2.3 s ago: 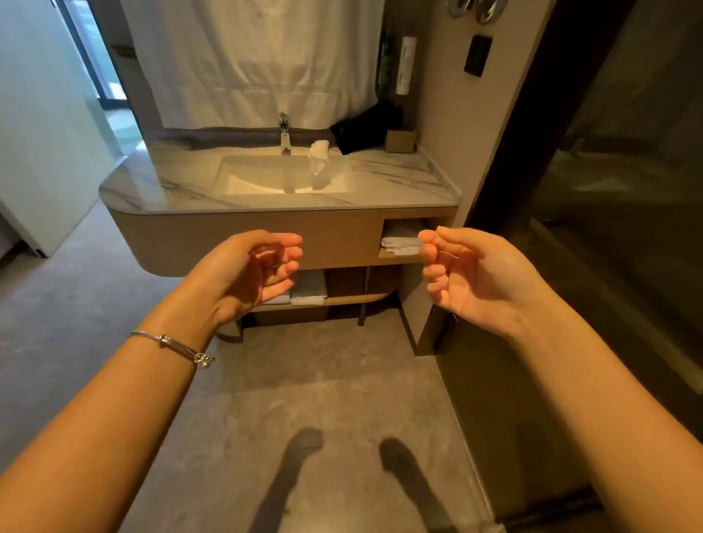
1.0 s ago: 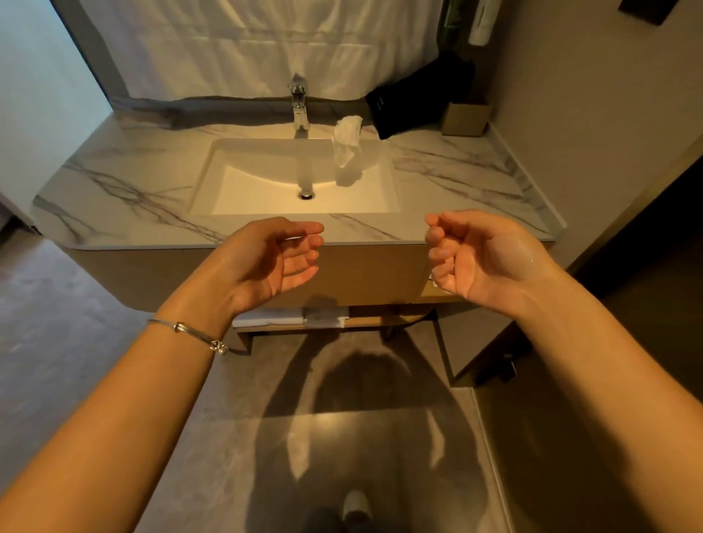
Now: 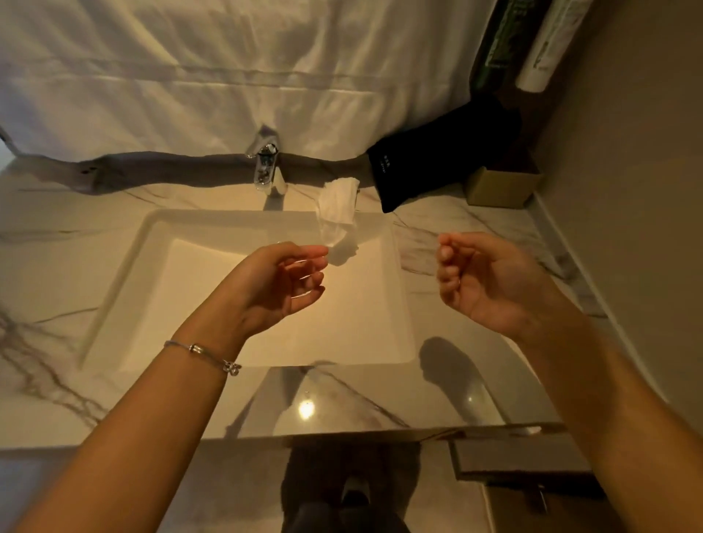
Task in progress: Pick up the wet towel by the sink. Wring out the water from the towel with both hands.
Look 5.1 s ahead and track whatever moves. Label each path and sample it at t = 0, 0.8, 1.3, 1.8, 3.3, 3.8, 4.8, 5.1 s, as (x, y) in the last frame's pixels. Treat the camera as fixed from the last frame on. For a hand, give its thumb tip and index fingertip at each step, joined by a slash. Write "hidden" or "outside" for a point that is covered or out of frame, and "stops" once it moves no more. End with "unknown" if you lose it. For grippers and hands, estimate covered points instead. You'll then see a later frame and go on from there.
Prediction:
small white towel: (337, 209) (337, 209) (338, 198) (339, 217) (286, 245) (300, 235) (304, 247) (296, 265)
left hand: (319, 253)/(334, 256) (328, 214)/(322, 214) (350, 206)/(322, 197) (334, 221)/(333, 199) (266, 258)/(283, 248) (284, 223)/(283, 201) (282, 242)/(284, 220) (274, 256)/(290, 235)
right hand: (447, 241)/(441, 246) (404, 190)/(399, 193) (411, 210)/(406, 208) (388, 193)/(382, 196) (285, 257)/(279, 234) (272, 196)/(266, 235) (273, 212)/(264, 247) (271, 281)/(274, 271)

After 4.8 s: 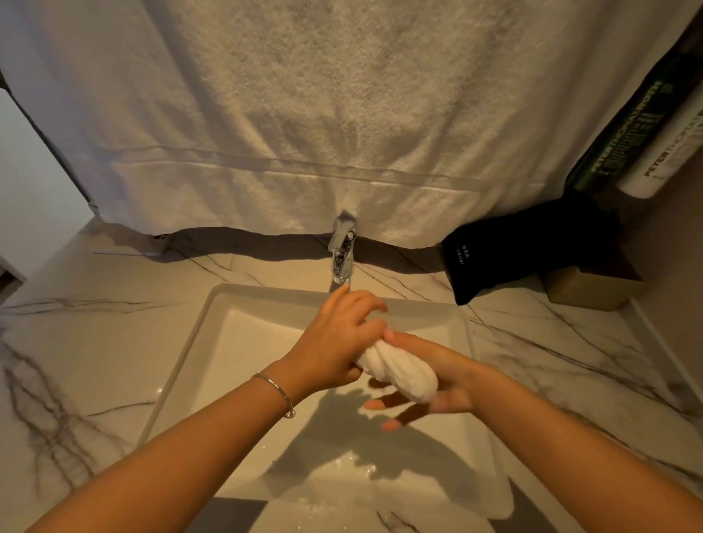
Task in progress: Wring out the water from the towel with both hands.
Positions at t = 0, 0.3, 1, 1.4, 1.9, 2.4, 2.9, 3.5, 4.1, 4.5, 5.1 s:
small white towel: (398, 369) (384, 386) (370, 369) (379, 387) (359, 366) (391, 365) (367, 366) (356, 334) (352, 333) (358, 331) (380, 324)
left hand: (371, 359)/(376, 334) (358, 370)/(378, 348) (357, 381)/(354, 366) (353, 367)/(366, 350) (340, 385)/(346, 380) (366, 342)/(376, 323) (348, 356)/(360, 338) (356, 364)/(356, 359) (352, 365)/(355, 359) (350, 354)/(346, 348) (341, 291)/(359, 279)
right hand: (376, 338)/(357, 370) (365, 416)/(365, 400) (359, 396)/(372, 365) (360, 406)/(354, 407) (367, 374)/(362, 342) (376, 307)/(348, 351) (370, 397)/(367, 378) (368, 333)/(357, 310) (361, 334)/(357, 311) (366, 342)/(363, 315) (390, 322)/(361, 344)

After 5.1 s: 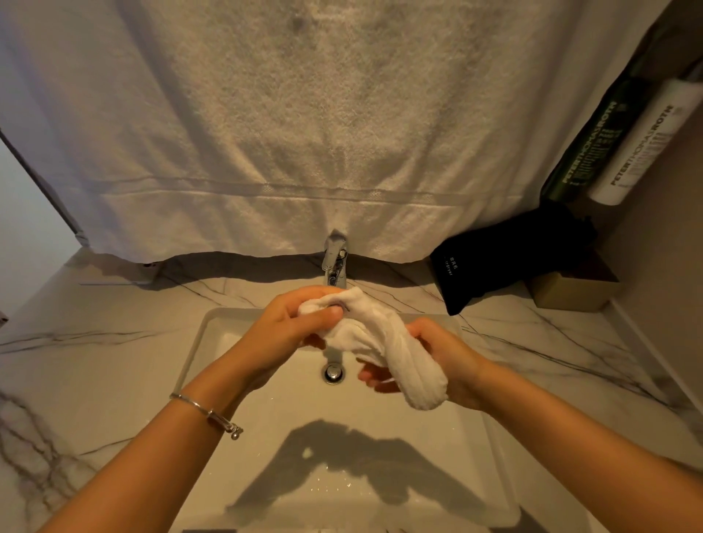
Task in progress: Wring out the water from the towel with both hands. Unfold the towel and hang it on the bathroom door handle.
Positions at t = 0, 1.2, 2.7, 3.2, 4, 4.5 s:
small white towel: (379, 339) (398, 278) outside hidden hidden hidden
left hand: (340, 309)/(356, 296) (328, 249)/(342, 256) outside unknown
right hand: (388, 336)/(362, 359) (502, 247)/(484, 261) outside unknown

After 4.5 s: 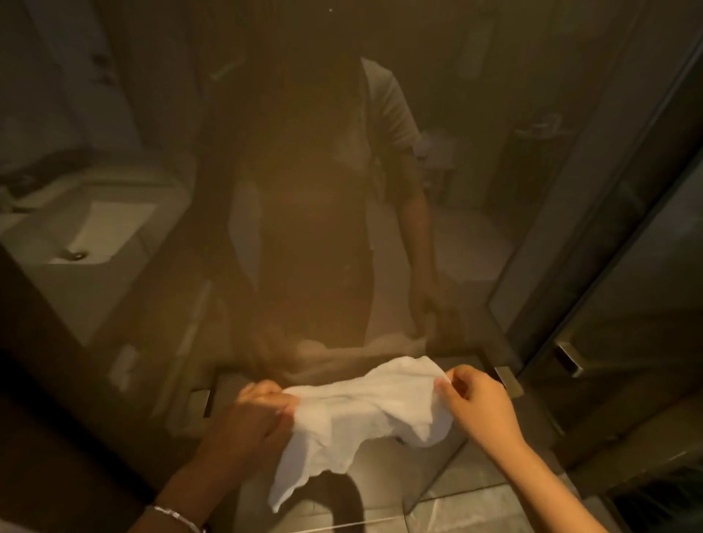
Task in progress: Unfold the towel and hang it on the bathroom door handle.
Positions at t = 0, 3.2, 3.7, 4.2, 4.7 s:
small white towel: (357, 415) (355, 437) (357, 427) stops
left hand: (296, 405)/(304, 410) (251, 482)/(252, 476) (253, 456)/(261, 444) (232, 418)/(227, 420) (281, 429)/(271, 415)
right hand: (437, 377)/(442, 392) (430, 456)/(437, 456) (441, 430)/(437, 435) (471, 398)/(481, 421) (436, 412)/(425, 390)

